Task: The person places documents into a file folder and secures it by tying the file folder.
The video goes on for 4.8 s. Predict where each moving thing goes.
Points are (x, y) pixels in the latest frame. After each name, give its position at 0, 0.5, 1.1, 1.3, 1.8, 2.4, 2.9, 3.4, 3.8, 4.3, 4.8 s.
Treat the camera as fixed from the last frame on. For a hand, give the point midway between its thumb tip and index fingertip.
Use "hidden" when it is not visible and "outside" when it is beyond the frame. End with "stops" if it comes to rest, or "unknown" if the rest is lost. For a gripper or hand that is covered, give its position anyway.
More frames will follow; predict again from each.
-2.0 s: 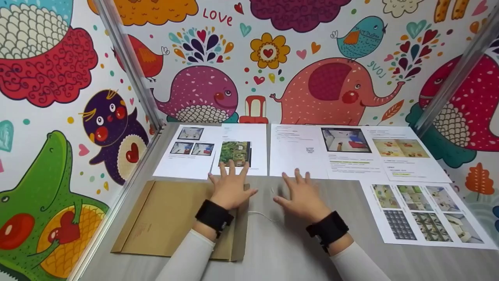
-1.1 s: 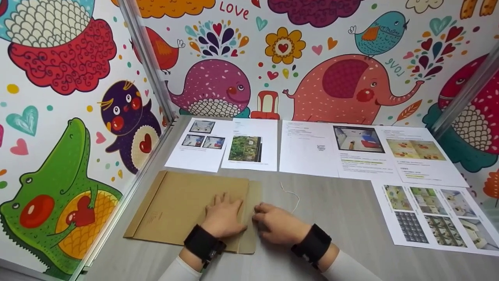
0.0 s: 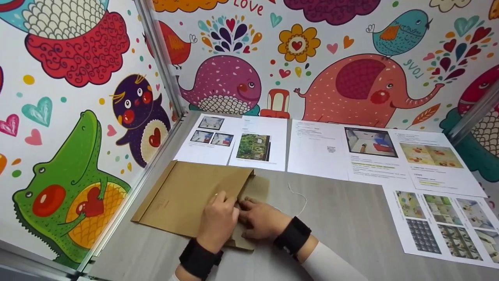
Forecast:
brown string-tie file envelope: (196, 203) (197, 202) (204, 194) (201, 192) (205, 199) stops
sheet with six photos: (447, 224) (447, 224) (447, 224) (447, 224) (447, 224) (447, 224) (447, 224) (447, 224) (447, 224) (452, 225) (429, 223)
left hand: (232, 209) (230, 207) (228, 210) (229, 211) (239, 218) (271, 216) (322, 223) (381, 246) (398, 256) (394, 255) (373, 246)
right hand: (238, 226) (237, 224) (237, 225) (237, 224) (249, 221) (303, 199) (369, 185) (453, 214) outside (498, 246) unknown

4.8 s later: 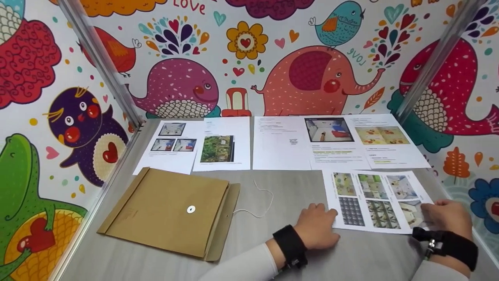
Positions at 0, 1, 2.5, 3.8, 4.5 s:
sheet with six photos: (379, 200) (332, 203) (292, 183) (265, 209) (263, 204)
left hand: (337, 229) (287, 234) (213, 210) (212, 201) (210, 201)

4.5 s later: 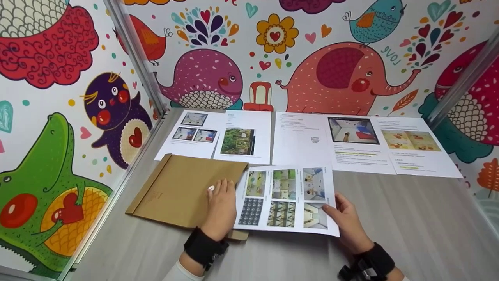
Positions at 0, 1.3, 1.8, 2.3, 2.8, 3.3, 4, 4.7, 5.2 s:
brown string-tie file envelope: (189, 193) (192, 185) (192, 185) (196, 188) (198, 199) (199, 201) (196, 192) stops
sheet with six photos: (283, 200) (251, 187) (246, 189) hidden hidden hidden hidden hidden hidden
left hand: (229, 192) (232, 180) (235, 180) (238, 185) (241, 203) (251, 206) (263, 190) (320, 198) (311, 166)
right hand: (322, 201) (266, 185) (251, 193) (255, 186) (272, 181) (266, 187) (286, 177) (374, 166) (334, 163)

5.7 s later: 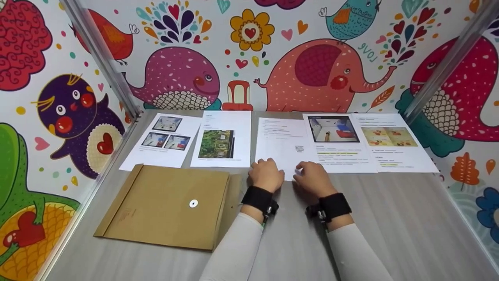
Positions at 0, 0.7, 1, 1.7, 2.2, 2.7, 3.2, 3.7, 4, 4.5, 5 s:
sheet with printed text only: (282, 148) (280, 148) (279, 149) (284, 151) (278, 144) (282, 165) (281, 176) (278, 189) (281, 190) (284, 184) (288, 176)
left hand: (276, 170) (269, 169) (268, 167) (266, 158) (257, 148) (252, 162) (245, 168) (235, 163) (228, 165) (219, 200) (214, 209)
right hand: (297, 175) (301, 175) (299, 174) (298, 168) (320, 156) (328, 150) (319, 161) (314, 172) (314, 176) (320, 171) (323, 162)

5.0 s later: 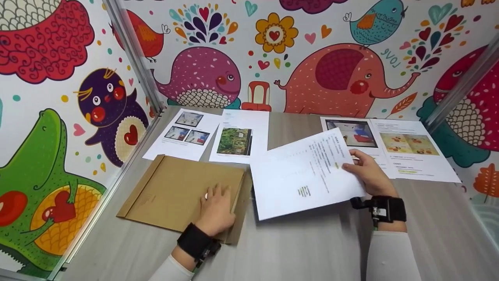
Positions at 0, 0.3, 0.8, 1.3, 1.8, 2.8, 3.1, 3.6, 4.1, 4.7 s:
brown string-tie file envelope: (184, 195) (184, 193) (186, 190) (184, 190) (184, 190) (185, 190) (185, 191) (182, 195) (184, 203) (190, 205)
sheet with printed text only: (304, 176) (300, 170) (298, 175) (294, 176) (280, 173) (250, 190) (248, 191) (244, 197) (248, 203) hidden
left hand: (231, 202) (231, 192) (233, 183) (228, 179) (229, 178) (233, 180) (233, 181) (231, 184) (236, 194) (243, 200)
right hand: (340, 163) (337, 160) (333, 162) (330, 164) (316, 166) (260, 188) (260, 190) (253, 198) (258, 203) (244, 211)

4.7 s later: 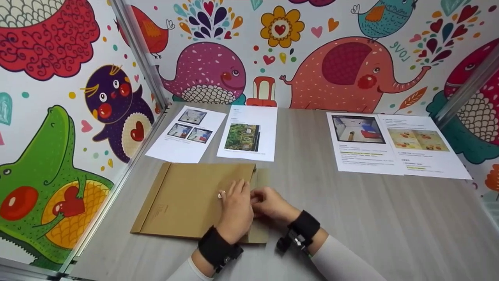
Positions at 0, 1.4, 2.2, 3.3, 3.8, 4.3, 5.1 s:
sheet with three photos: (186, 133) (186, 133) (188, 133) (196, 138) (194, 133) (189, 111) (292, 163)
left hand: (249, 196) (229, 165) (180, 153) (179, 155) (173, 146) (175, 133) (258, 159)
right hand: (250, 207) (271, 183) (216, 156) (206, 160) (210, 159) (241, 149) (336, 151)

